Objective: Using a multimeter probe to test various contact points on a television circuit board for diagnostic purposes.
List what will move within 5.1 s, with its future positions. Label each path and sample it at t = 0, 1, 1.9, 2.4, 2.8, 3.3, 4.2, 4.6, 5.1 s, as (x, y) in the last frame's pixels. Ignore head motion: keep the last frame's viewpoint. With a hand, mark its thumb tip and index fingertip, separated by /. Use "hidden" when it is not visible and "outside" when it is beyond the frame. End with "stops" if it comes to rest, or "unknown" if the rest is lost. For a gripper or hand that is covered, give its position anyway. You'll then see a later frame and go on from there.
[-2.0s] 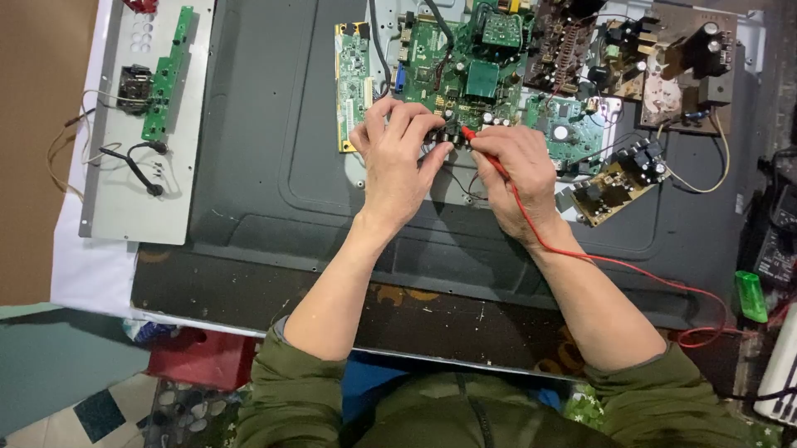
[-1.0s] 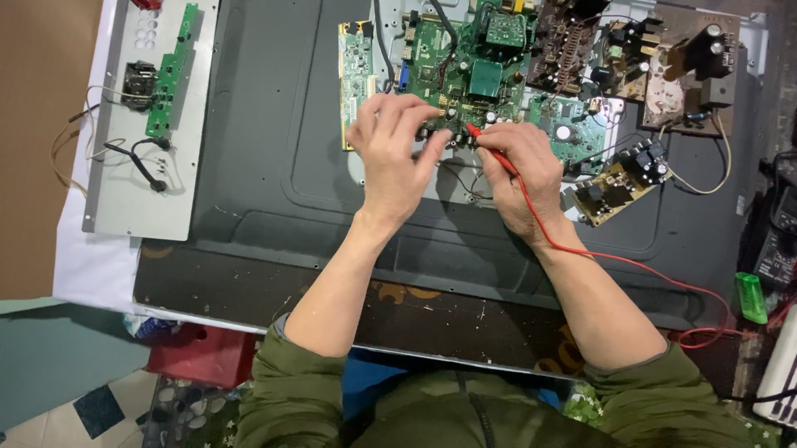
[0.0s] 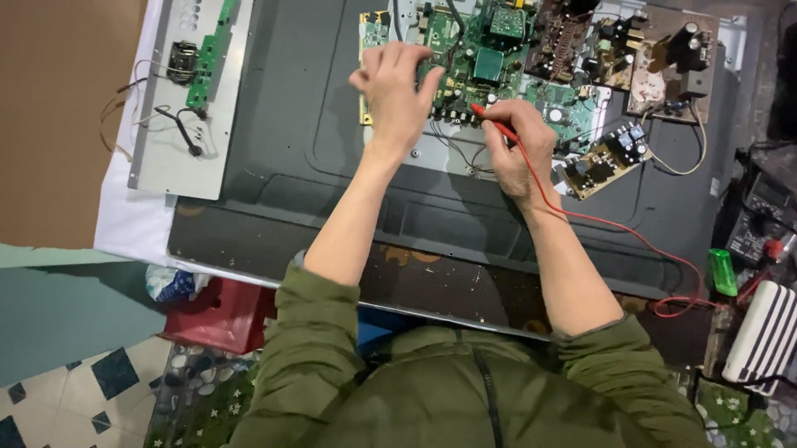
left hand: (445, 65)/(432, 55) (457, 64)/(455, 49) (453, 74)/(453, 52) (450, 72)/(452, 57) (457, 79)/(450, 43) (451, 103)/(445, 97) (451, 109)/(442, 113) stops

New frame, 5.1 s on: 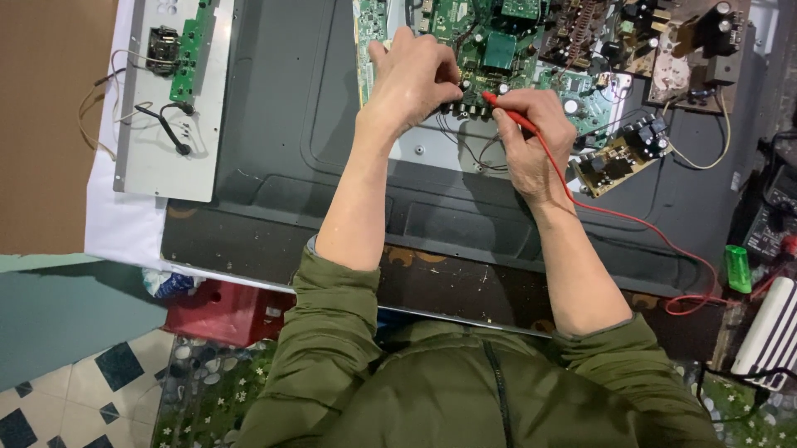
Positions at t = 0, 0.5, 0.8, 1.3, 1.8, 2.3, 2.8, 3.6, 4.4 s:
left hand: (457, 92)/(452, 95) (432, 72)/(427, 57) (438, 62)/(431, 62) (458, 99)/(453, 103) (451, 84)/(446, 106) (452, 86)/(444, 98) (450, 89)/(443, 98) (451, 86)/(446, 100) (449, 94)/(442, 101)
right hand: (498, 106)/(495, 102) (493, 109)/(490, 108) (498, 109)/(493, 106) (504, 110)/(501, 108) (505, 109)/(503, 109) (505, 110)/(502, 108) (501, 109)/(497, 111) (498, 113)/(496, 113) (493, 114)/(491, 119)

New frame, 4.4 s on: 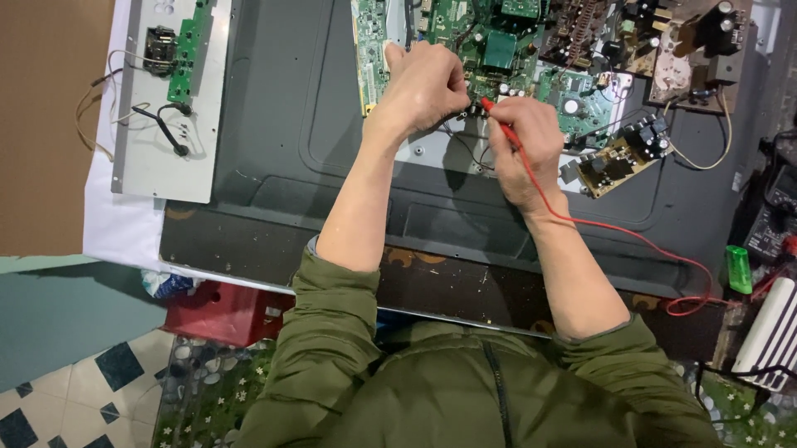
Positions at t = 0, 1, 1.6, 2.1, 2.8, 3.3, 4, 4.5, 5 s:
left hand: (448, 94)/(442, 101) (468, 84)/(444, 99) (464, 77)/(460, 81) (464, 78)/(463, 81) (467, 79)/(464, 81) (463, 79)/(475, 90) (470, 72)/(464, 89) stops

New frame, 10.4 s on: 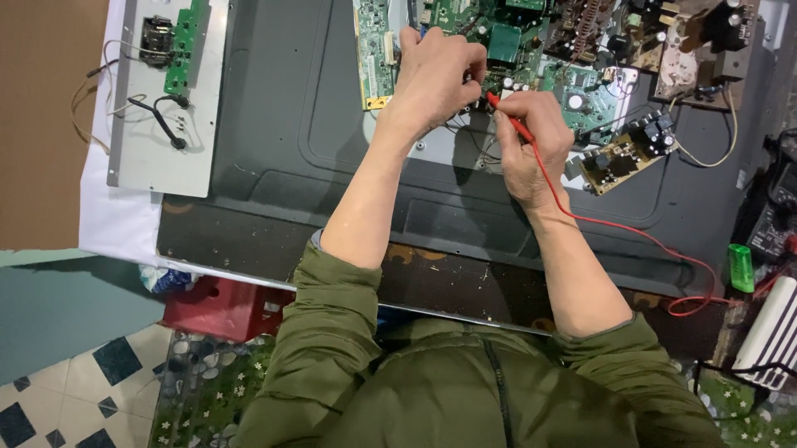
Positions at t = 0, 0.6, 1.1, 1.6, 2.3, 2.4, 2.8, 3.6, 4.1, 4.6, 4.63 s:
red multimeter probe: (511, 117) (509, 117) (510, 117) (512, 118) (514, 118) (514, 118) (515, 116) (522, 102) stops
right hand: (501, 107)/(497, 111) (501, 107)/(497, 115) (501, 108)/(497, 110) (504, 107)/(501, 111) (508, 107)/(503, 113) (507, 106)/(503, 115) (504, 107)/(504, 112) (507, 93)/(512, 95) stops

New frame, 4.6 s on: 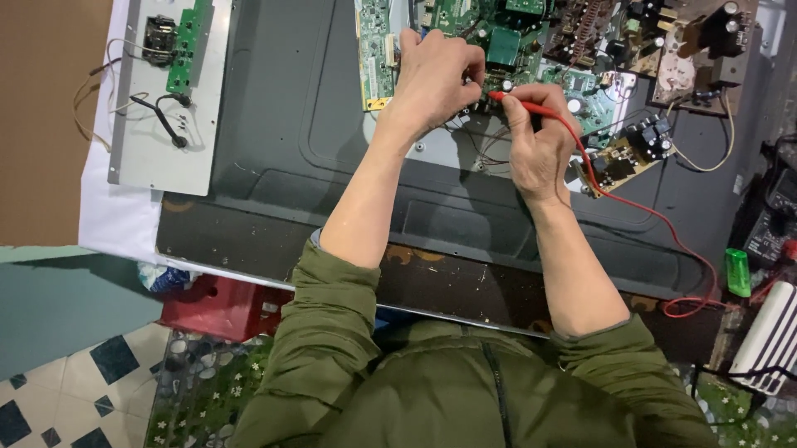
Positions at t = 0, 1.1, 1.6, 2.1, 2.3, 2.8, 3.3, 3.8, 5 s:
left hand: (471, 79)/(473, 91) (469, 78)/(473, 91) (466, 80)/(473, 83) (468, 79)/(474, 84) (467, 80)/(473, 85) (468, 80)/(473, 85) (468, 81)/(473, 86) (465, 78)/(475, 83) (455, 91)/(459, 86)

